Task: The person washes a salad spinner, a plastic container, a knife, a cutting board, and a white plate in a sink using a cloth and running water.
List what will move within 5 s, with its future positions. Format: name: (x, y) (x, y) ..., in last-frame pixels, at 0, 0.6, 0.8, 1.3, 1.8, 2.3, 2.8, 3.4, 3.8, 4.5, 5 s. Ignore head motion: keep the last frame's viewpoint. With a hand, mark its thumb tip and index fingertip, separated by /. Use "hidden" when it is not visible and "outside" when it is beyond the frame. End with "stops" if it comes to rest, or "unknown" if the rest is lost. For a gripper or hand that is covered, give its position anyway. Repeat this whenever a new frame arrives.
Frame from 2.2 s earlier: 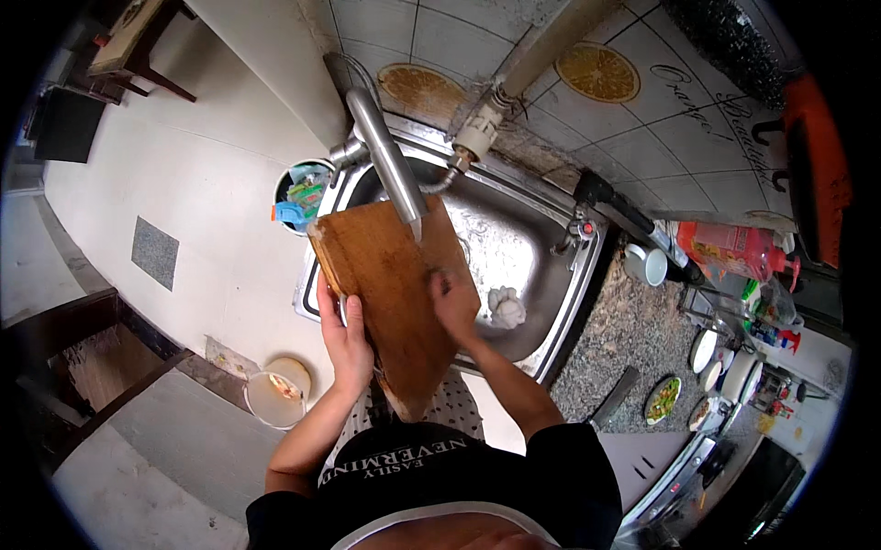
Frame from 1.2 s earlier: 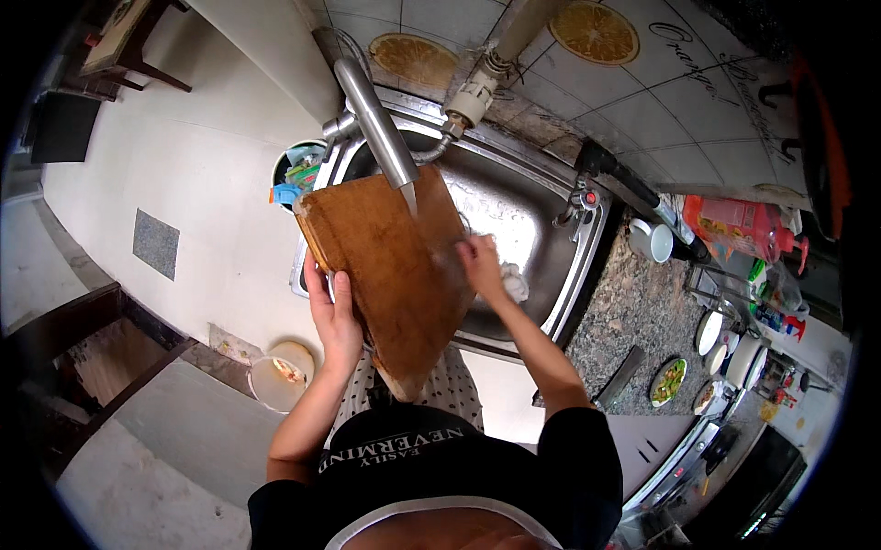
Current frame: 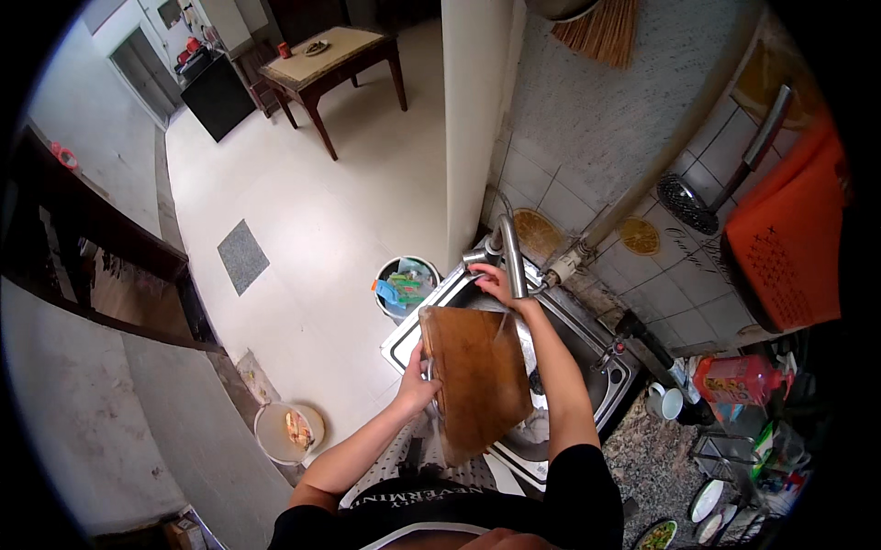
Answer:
wooden cutting board: (475, 378) (420, 400) (423, 414) (485, 493) (749, 495) (775, 458) (758, 445) (749, 452) stops
white plate: (706, 500) (706, 500) (706, 500) (706, 500) (706, 500) (706, 500) (706, 500) (699, 489) (697, 509) (459, 547) (377, 484)
scrap of white tissue: hidden hidden hidden hidden hidden hidden hidden hidden hidden (452, 543) (389, 487)
left hand: (441, 386)/(427, 343) (315, 396)/(326, 352) (292, 385)/(311, 370) (348, 445)/(375, 423) (697, 485)/(719, 446) (754, 430)/(774, 406) (726, 417)/(742, 390) (707, 432)/(718, 412) (626, 512)/(630, 505) outside/(436, 529) (370, 517)/(363, 495)
right hand: (479, 284)/(474, 273) (497, 363)/(501, 361) (503, 382)/(505, 384) (576, 461)/(580, 451) (751, 489)/(763, 475) (758, 472)/(768, 466) (742, 465)/(752, 457) (684, 508)/(682, 508) (684, 528)/(684, 522) outside/(465, 542) (397, 488)/(398, 480)

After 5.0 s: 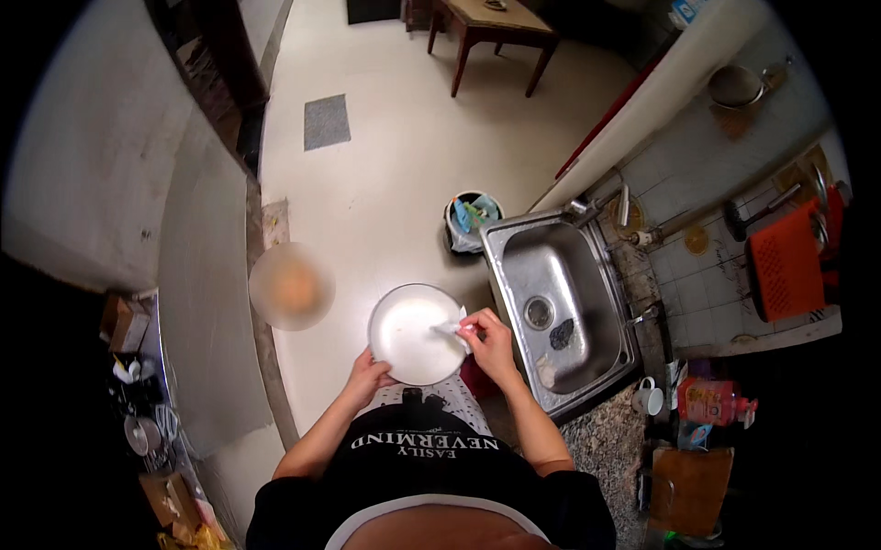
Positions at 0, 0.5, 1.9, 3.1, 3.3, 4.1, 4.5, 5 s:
white plate: (418, 334) (389, 257) (535, 303) (545, 274) (544, 283) (542, 282) (549, 292) (561, 282)
white dishcloth: (546, 370) hidden (538, 387) (514, 306) (517, 298) (550, 280) (521, 337) (547, 323)
scrap of white tissue: (452, 327) (507, 190) hidden hidden hidden hidden hidden hidden
left hand: (389, 367)/(391, 344) (369, 289)/(366, 272) (513, 292)/(516, 290) (529, 283)/(522, 281) (526, 270)/(514, 275) (523, 289)/(528, 286) (525, 293)/(527, 285) (554, 297)/(542, 291)
right hand: (461, 331)/(465, 324) (518, 196)/(531, 186) (533, 355)/(544, 361) (521, 295)/(521, 296) (523, 294)/(523, 291) (545, 279)/(551, 276) (537, 319)/(528, 321) (550, 307)/(562, 309)

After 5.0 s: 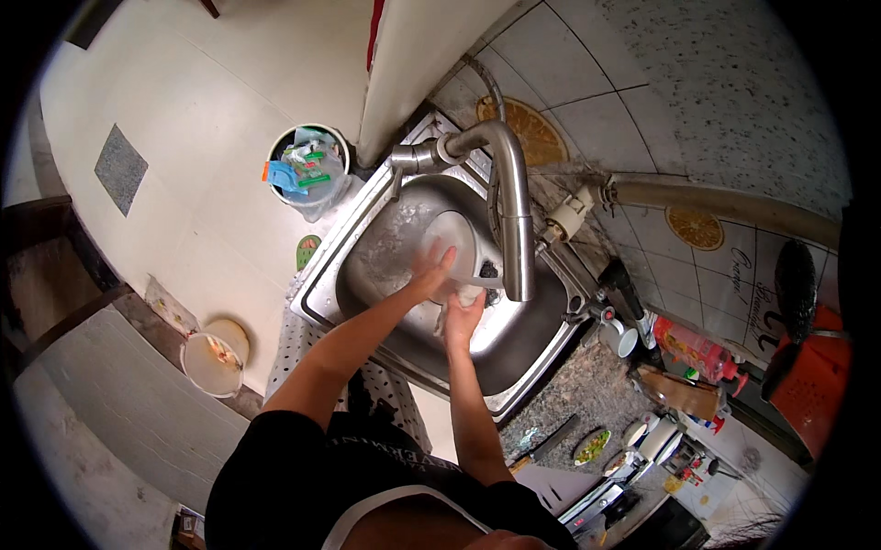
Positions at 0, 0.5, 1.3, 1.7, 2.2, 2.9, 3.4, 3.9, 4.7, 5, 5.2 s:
white plate: (449, 252) (403, 258) (396, 268) (400, 263) (403, 253) (460, 273) (425, 267) (424, 282) (424, 272) (425, 263) (420, 251)
white dishcloth: (456, 305) (427, 287) (393, 285) (423, 278) (402, 277) (455, 286) (439, 291) (412, 234) (410, 245) (434, 277) (408, 305)
left hand: (451, 253)/(433, 239) (405, 283)/(406, 261) (401, 285)/(405, 264) (403, 262)/(402, 249) (398, 241)/(399, 241) (447, 258)/(460, 268) (412, 283)/(413, 266) (399, 302)/(408, 278) (402, 265)/(401, 268) (410, 264)/(400, 254) (399, 250)/(391, 248)
right hand: (451, 291)/(468, 280) (426, 275)/(439, 262) (393, 251)/(400, 244) (434, 261)/(432, 255) (420, 287)/(426, 283) (445, 297)/(460, 283) (433, 299)/(442, 280) (412, 251)/(414, 237) (411, 241)/(415, 234) (438, 267)/(444, 260) (405, 270)/(405, 270)

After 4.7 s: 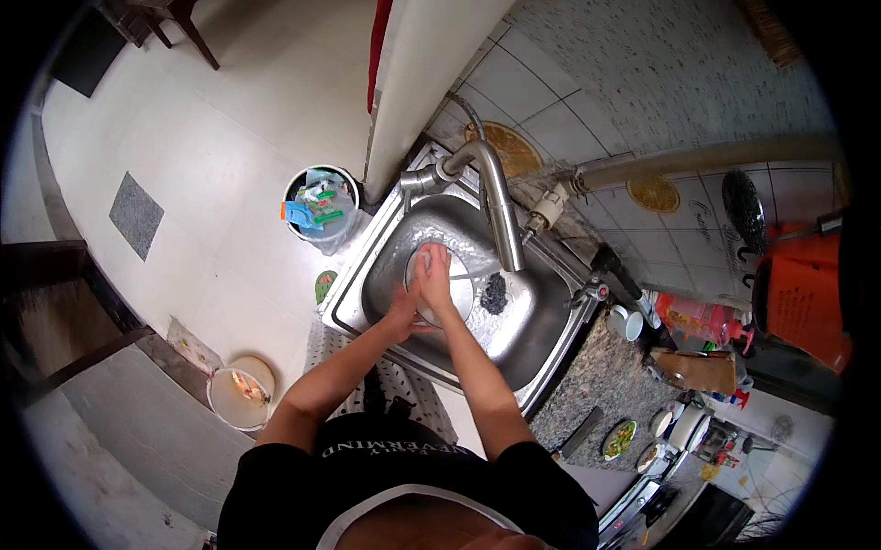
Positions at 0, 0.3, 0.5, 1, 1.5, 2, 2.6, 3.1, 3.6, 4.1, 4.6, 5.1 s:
white plate: (438, 285) (437, 276) (433, 268) (420, 265) stops
white dishcloth: (423, 261) (447, 291) (426, 317) (431, 286) (438, 291) (438, 291) (424, 284) (440, 276) (453, 285) (448, 291) (448, 281) (464, 296)
left hand: (418, 279)/(417, 284) (424, 277)/(414, 271) (414, 268)/(406, 269) (402, 272)/(403, 276) (424, 247)/(446, 261) (440, 262)/(452, 263) (413, 256)/(426, 267) (430, 267)/(433, 270) (419, 227)/(420, 225) (437, 222)/(436, 237) (454, 269)/(450, 282) (472, 275)/(483, 299)
right hand: (424, 257)/(426, 251) (450, 281)/(454, 275) (421, 285)/(420, 287) (446, 270)/(451, 259) (431, 282)/(434, 273) (443, 264)/(440, 260) (412, 290)/(419, 280) (439, 257)/(446, 257) (446, 281)/(453, 275) (450, 293)/(453, 289) (473, 274)/(473, 274) (490, 283)/(479, 268)

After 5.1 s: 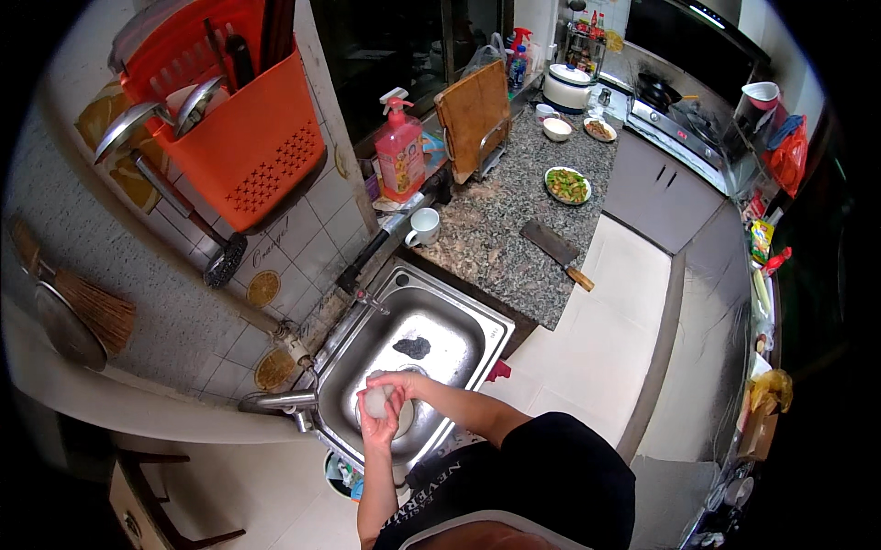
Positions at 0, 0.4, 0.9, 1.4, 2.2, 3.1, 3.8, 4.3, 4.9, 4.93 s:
white plate: (387, 411) (387, 411) (387, 411) (380, 422) (366, 414) (372, 388) (353, 371) (352, 359) (377, 365) (379, 361)
white dishcloth: (377, 399) (372, 393) (404, 397) (433, 364) (433, 358) (347, 418) (367, 405) (413, 367) (372, 321) (367, 294)
left hand: (356, 397)/(377, 386) (388, 392)/(389, 397) (423, 403)/(402, 399) (387, 444)/(390, 443) (365, 432)/(356, 434) (375, 418)/(368, 408) (346, 408)/(335, 401) (377, 394)/(383, 381) (387, 406)/(397, 393) (390, 408)/(402, 395)
right hand: (368, 378)/(359, 384) (353, 391)/(357, 394) (398, 385)/(401, 385) (438, 358)/(434, 353) (451, 357)/(446, 349) (351, 404)/(341, 397) (377, 410)/(377, 404) (416, 386)/(410, 369) (364, 304)/(363, 269) (361, 293)/(362, 257)

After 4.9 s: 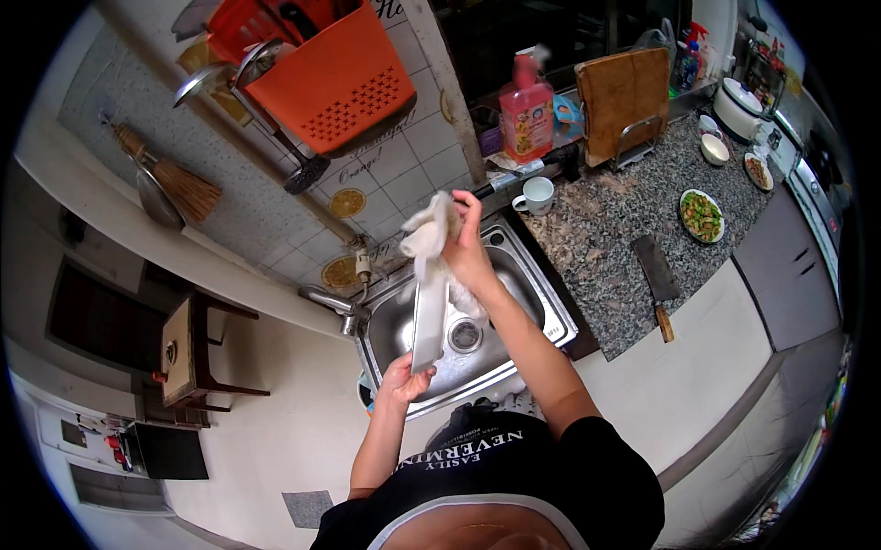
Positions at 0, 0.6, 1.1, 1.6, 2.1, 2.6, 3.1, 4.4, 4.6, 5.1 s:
white plate: (429, 305) (404, 308) (406, 311) (392, 311) (377, 328) (416, 310) (414, 321) (449, 328) (432, 340) (496, 346)
white dishcloth: (434, 241) (464, 307) (426, 290) (448, 304) (369, 307) (424, 366) (457, 323) (509, 287) (561, 274) (603, 291)
left hand: (415, 350)/(432, 345) (410, 332)/(429, 327) (396, 327)/(389, 309) (375, 331)/(373, 312) (396, 351)/(389, 344) (418, 349)/(415, 327) (413, 367)/(425, 334) (428, 366)/(422, 336) (411, 381)/(408, 353) (469, 387)/(475, 362)
right hand: (428, 237)/(444, 204) (449, 276)/(433, 280) (422, 295)/(422, 280) (445, 295)/(448, 273) (375, 286)/(374, 280) (433, 317)/(406, 327) (454, 310)/(447, 301) (493, 318)/(487, 318) (560, 269)/(556, 264) (543, 331)/(540, 326)

